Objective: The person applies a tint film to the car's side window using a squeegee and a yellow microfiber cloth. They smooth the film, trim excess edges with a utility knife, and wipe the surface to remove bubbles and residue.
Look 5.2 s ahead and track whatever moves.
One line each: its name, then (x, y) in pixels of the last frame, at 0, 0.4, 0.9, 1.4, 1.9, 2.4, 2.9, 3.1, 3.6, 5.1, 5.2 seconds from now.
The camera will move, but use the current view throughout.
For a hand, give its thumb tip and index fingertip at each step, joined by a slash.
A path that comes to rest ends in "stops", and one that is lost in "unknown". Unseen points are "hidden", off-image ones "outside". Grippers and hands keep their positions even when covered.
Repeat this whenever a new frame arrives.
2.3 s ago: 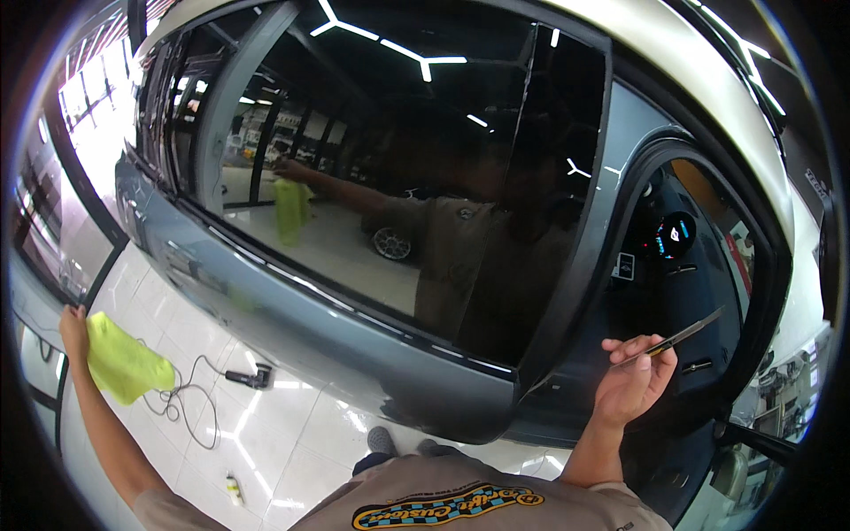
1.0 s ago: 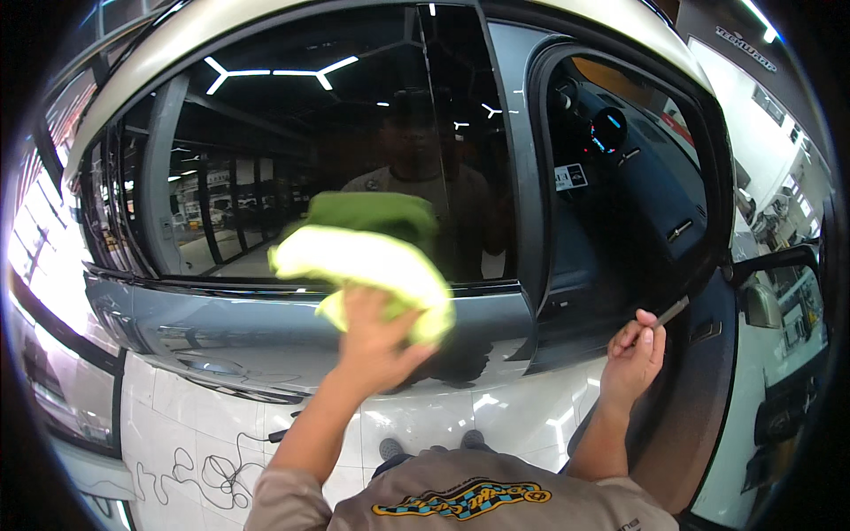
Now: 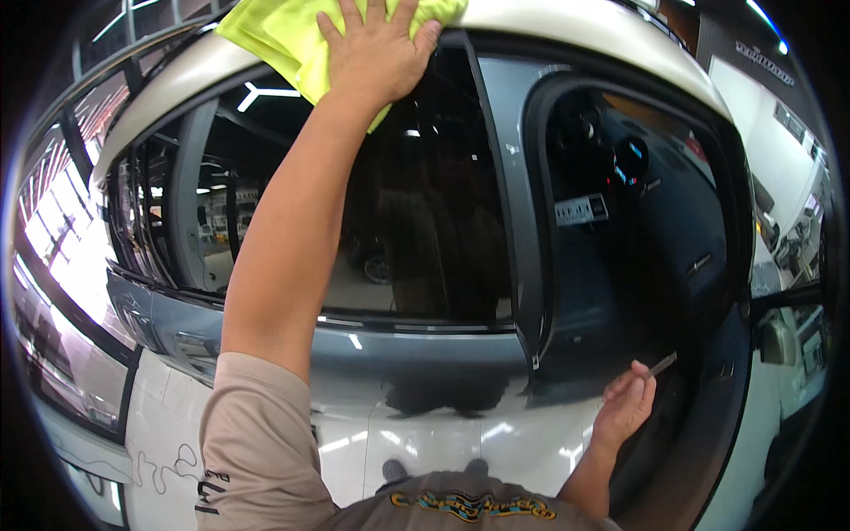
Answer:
yellow microfiber cloth: (319, 40) (446, 332) (394, 344) (359, 335) (176, 314) (140, 199) (157, 250) (163, 296) (144, 298) (148, 292) (148, 292)
snap-off utility knife: (655, 369) (642, 364) (645, 393) (635, 381) (513, 368) (372, 335) (295, 378) (249, 391) (239, 358) (182, 173) (181, 173)
left hand: (440, 40)/(419, 5) (480, 371)/(493, 342) (442, 376)/(444, 344) (404, 353)/(400, 322) (197, 305)/(183, 290) (171, 190)/(161, 164) (184, 273)/(177, 248) (181, 313)/(178, 290) (158, 306)/(152, 289) stops
right hand: (642, 380)/(637, 365) (631, 376)/(623, 361) (632, 402)/(626, 388) (628, 388)/(621, 376) (503, 379)/(499, 363) (364, 343)/(366, 322) (285, 386)/(290, 370) (245, 398)/(249, 381) (230, 372)/(237, 359) (177, 197)/(189, 187) (176, 197)/(188, 186)

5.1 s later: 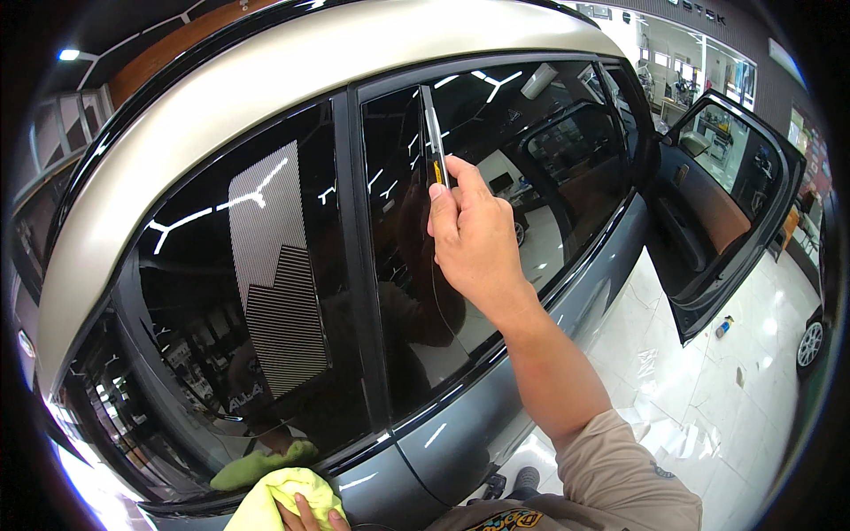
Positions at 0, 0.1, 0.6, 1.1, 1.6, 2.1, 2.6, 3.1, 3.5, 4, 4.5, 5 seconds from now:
snap-off utility knife: (436, 143) (436, 142) (435, 142) (436, 141) (435, 153) (438, 172) (440, 190) (442, 213) (443, 231) (445, 251) (444, 267) (446, 280)
right hand: (437, 189)/(443, 171) (436, 188)/(443, 168) (436, 188)/(440, 171) (442, 186)/(436, 170) (441, 200)/(443, 196) (443, 223)/(442, 210) (444, 245)/(444, 229) (445, 271)/(444, 243) (450, 284)/(442, 249) (454, 304)/(446, 269) (447, 327)/(450, 290) (448, 337)/(451, 300)

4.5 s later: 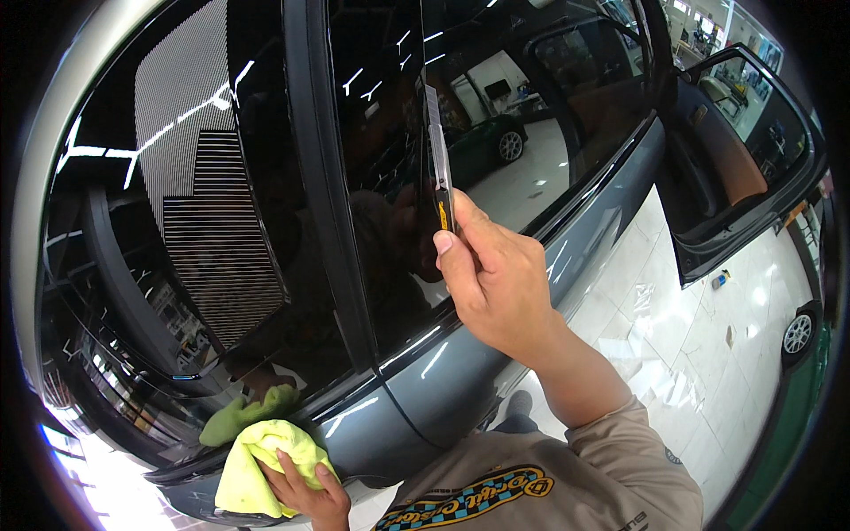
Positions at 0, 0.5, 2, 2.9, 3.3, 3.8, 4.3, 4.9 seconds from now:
snap-off utility knife: (440, 165) (441, 182) (437, 230) (447, 235) (442, 242) (446, 247) (454, 249) (466, 250)
right hand: (443, 245)/(447, 194) (445, 258)/(449, 209) (451, 298)/(458, 242) (479, 301)/(476, 256) (468, 305)/(468, 257) (475, 306)/(471, 258) (485, 302)/(477, 254) (490, 300)/(481, 255)

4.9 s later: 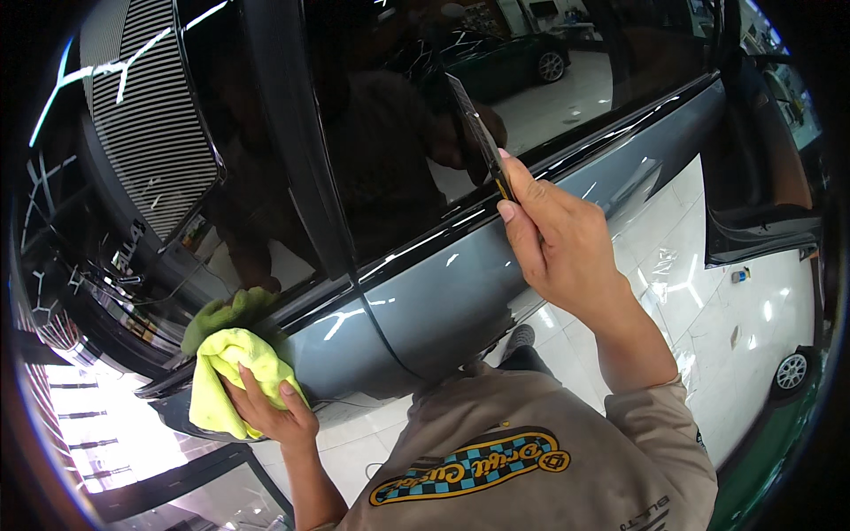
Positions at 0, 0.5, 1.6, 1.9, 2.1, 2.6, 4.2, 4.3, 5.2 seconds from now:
snap-off utility knife: (485, 141) (495, 146) (501, 157) (509, 164) (514, 168) (519, 177) (536, 205) (536, 205) (541, 218)
right hand: (508, 210)/(503, 149) (515, 210)/(506, 156) (521, 221)/(512, 166) (528, 226)/(519, 174) (532, 229)/(522, 179) (536, 235)/(529, 185) (552, 254)/(541, 211) (553, 255)/(542, 212) (563, 269)/(546, 227)

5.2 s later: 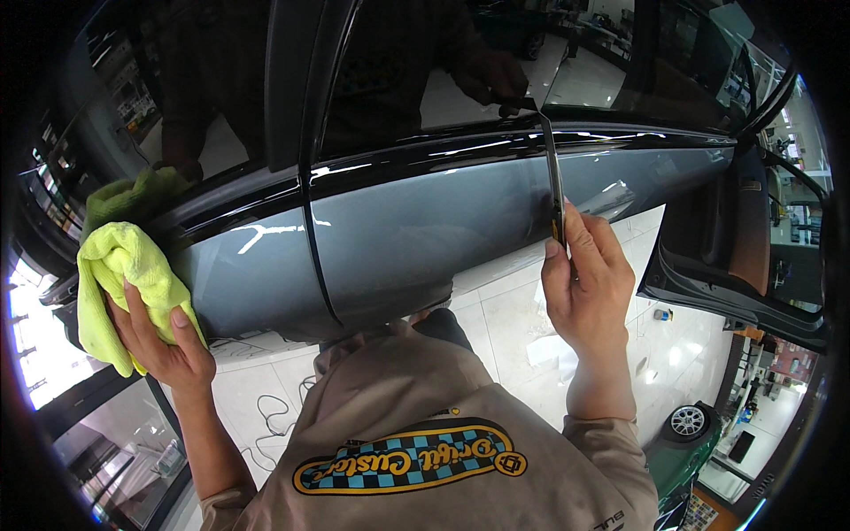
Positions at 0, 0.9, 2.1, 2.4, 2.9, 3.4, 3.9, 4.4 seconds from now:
snap-off utility knife: (555, 183) (566, 196) (583, 199) (587, 194) (665, 193) (613, 165) (528, 100) (505, 112)
right hand: (556, 248)/(560, 195) (575, 257)/(574, 208) (602, 260)/(593, 213) (613, 261)/(604, 211) (665, 231)/(654, 207) (580, 149)/(586, 134) (528, 123)/(541, 120) (514, 124)/(530, 123)

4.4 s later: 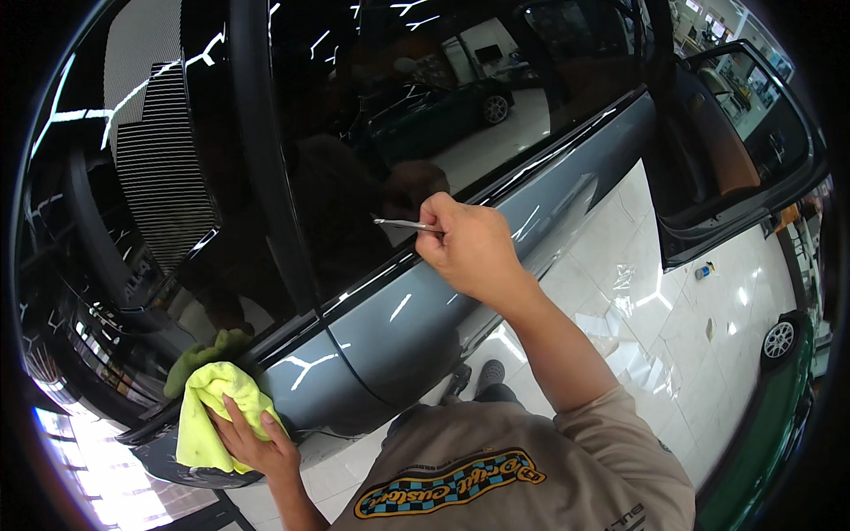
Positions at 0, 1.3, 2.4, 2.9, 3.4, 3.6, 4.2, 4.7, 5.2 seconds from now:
snap-off utility knife: (414, 226) (435, 234) (452, 211) (440, 223) (586, 117) (623, 119) (618, 249) (410, 171) (348, 140)
right hand: (423, 230)/(433, 223) (428, 233)/(439, 210) (447, 222)/(450, 210) (437, 217)/(449, 212) (574, 127)/(582, 133) (597, 123)/(596, 131) (613, 257)/(617, 255) (369, 200)/(377, 191) (334, 169)/(354, 170)

